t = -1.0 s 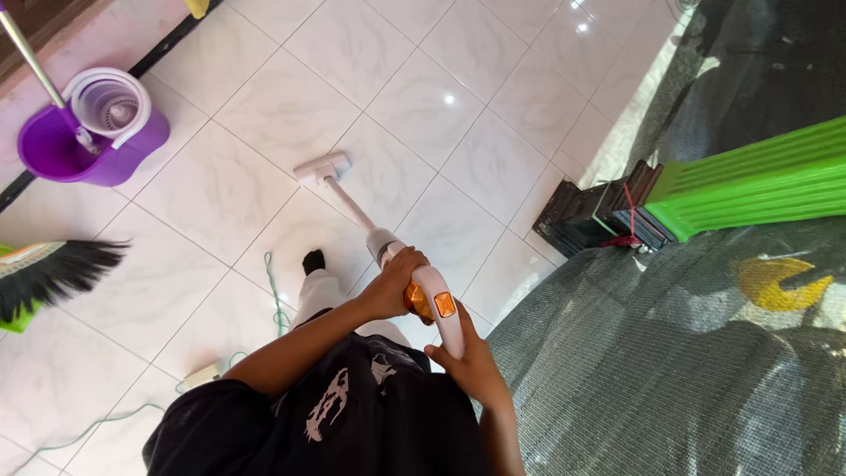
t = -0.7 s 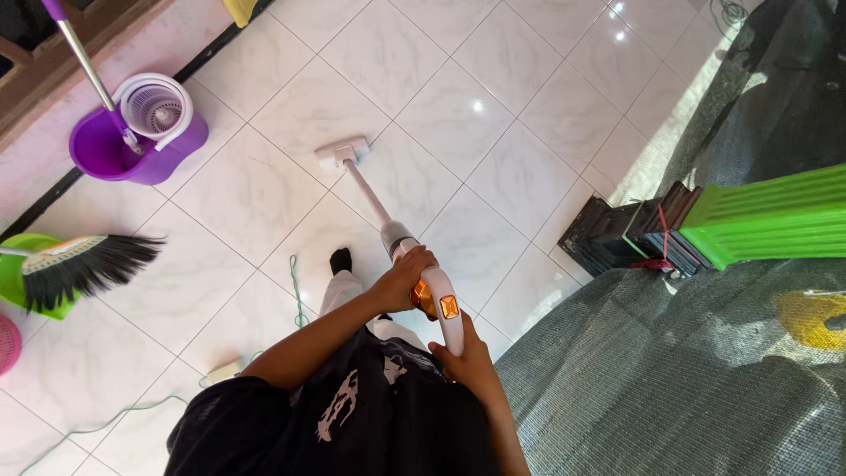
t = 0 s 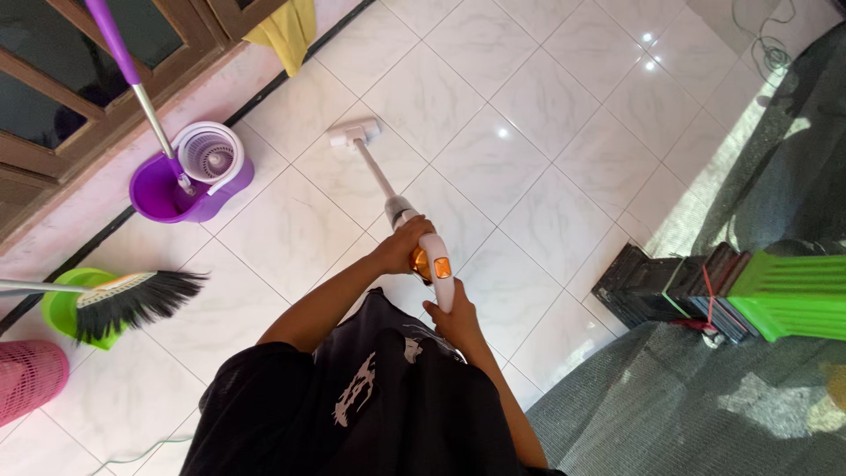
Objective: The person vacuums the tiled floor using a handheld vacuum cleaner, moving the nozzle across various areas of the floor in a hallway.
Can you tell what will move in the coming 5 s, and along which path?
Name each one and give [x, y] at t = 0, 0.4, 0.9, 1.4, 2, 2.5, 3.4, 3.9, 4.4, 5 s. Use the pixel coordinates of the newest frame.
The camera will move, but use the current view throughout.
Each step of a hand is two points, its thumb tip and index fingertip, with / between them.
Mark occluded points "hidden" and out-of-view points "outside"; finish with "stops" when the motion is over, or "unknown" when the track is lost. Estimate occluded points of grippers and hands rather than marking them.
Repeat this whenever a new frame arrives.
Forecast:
white and orange stick vacuum cleaner: [399, 212] [412, 166] [426, 74] [413, 56] [363, 162] [341, 218] [519, 285] [481, 235] [424, 188] [482, 271]
left hand: [421, 273]/[435, 234] [434, 238]/[451, 192] [457, 144]/[466, 104] [456, 112]/[460, 74] [425, 194]/[412, 147] [404, 253]/[390, 217] [570, 325]/[575, 280] [529, 287]/[526, 245] [456, 244]/[461, 207] [519, 321]/[521, 281]
right hand: [426, 305]/[444, 280] [440, 249]/[475, 208] [471, 146]/[493, 102] [478, 112]/[491, 65] [458, 189]/[450, 134] [431, 278]/[423, 222] [631, 352]/[642, 299] [562, 309]/[565, 262] [476, 271]/[488, 223] [551, 359]/[563, 305]

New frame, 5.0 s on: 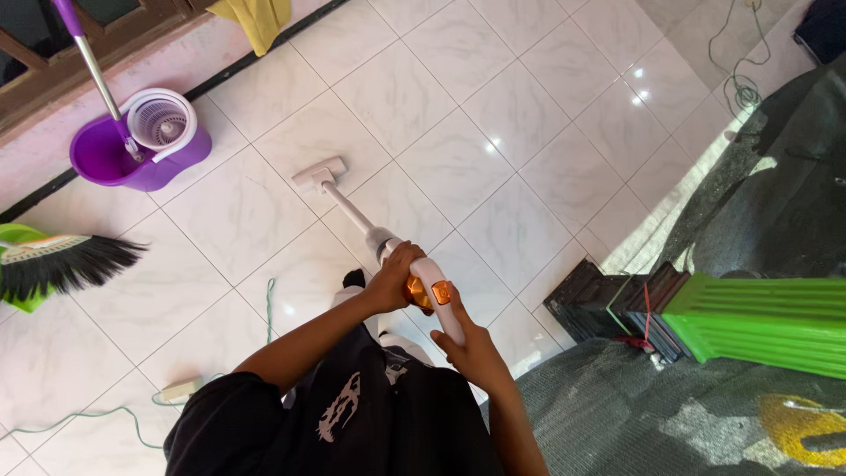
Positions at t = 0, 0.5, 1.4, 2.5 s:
white and orange stick vacuum cleaner: [381, 242] [403, 270] [358, 135] [440, 327]
left hand: [422, 301]/[426, 259] [432, 336]/[443, 294] [374, 207]/[387, 170] [435, 397]/[471, 374]
right hand: [431, 335]/[455, 283] [438, 377]/[464, 326] [374, 232]/[412, 185] [436, 452]/[495, 430]

